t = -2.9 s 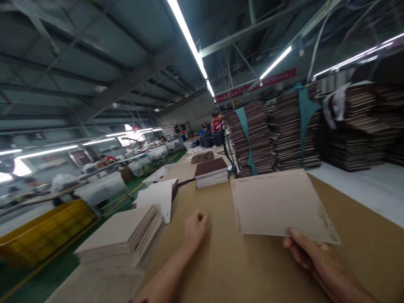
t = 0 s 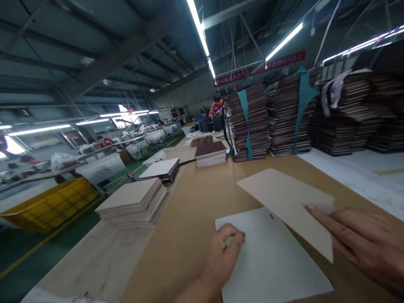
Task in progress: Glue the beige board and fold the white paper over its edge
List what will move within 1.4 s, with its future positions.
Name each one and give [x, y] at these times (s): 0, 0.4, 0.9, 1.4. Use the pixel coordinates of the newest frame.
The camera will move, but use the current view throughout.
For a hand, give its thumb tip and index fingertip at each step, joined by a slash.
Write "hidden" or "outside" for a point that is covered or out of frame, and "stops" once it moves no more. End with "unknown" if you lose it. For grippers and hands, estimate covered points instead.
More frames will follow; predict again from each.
beige board: [292, 205] [280, 219] [265, 212] [278, 241]
white panel with dark backing: [268, 254] [267, 273] stops
left hand: [242, 233]/[246, 247] [230, 211]/[231, 230] [236, 220]/[230, 239] [228, 241]/[221, 260]
right hand: [336, 232]/[310, 207] [329, 247]/[298, 229] [316, 256]/[288, 247] [314, 206]/[300, 199]

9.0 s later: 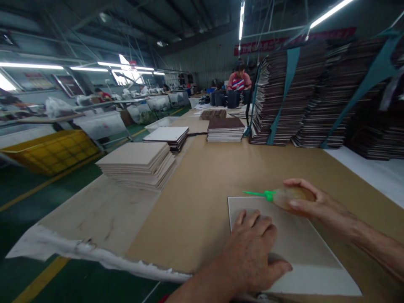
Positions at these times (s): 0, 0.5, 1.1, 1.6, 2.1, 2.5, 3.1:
glue bottle with green nozzle: [289, 198] [264, 197] [260, 189] [260, 186] [267, 185] [306, 183] [351, 190]
left hand: [301, 275]/[279, 238] [298, 273]/[278, 236] [296, 268]/[280, 237] [295, 268]/[281, 237] [300, 271]/[279, 235] [294, 273]/[279, 232] [292, 269]/[278, 230]
right hand: [289, 197]/[284, 185] [259, 202]/[261, 191] [255, 195]/[256, 189] [252, 195]/[253, 188] [260, 193]/[261, 187] [291, 192]/[292, 186] [327, 194]/[326, 191]

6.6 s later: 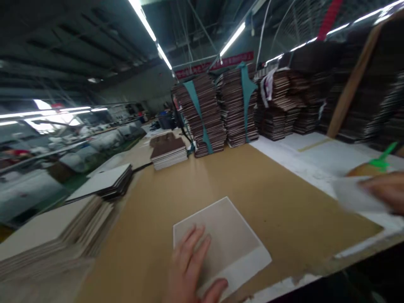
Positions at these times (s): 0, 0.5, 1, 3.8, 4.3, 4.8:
white paper strip: hidden hidden [230, 265] [200, 219] [206, 228] [204, 222]
left hand: [215, 277]/[209, 244] outside/[241, 288] [217, 298]/outside [175, 229]/[168, 230] unknown

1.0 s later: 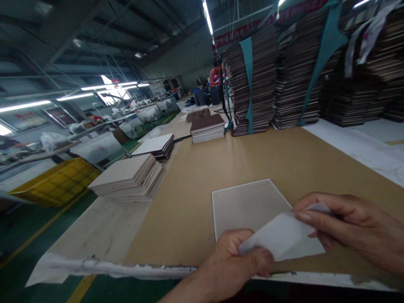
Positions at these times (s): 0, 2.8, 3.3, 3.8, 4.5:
white paper strip: [287, 236] [240, 191] [242, 201] [242, 195] [241, 190]
left hand: [274, 257]/[267, 272] [216, 193]/[208, 193] unknown

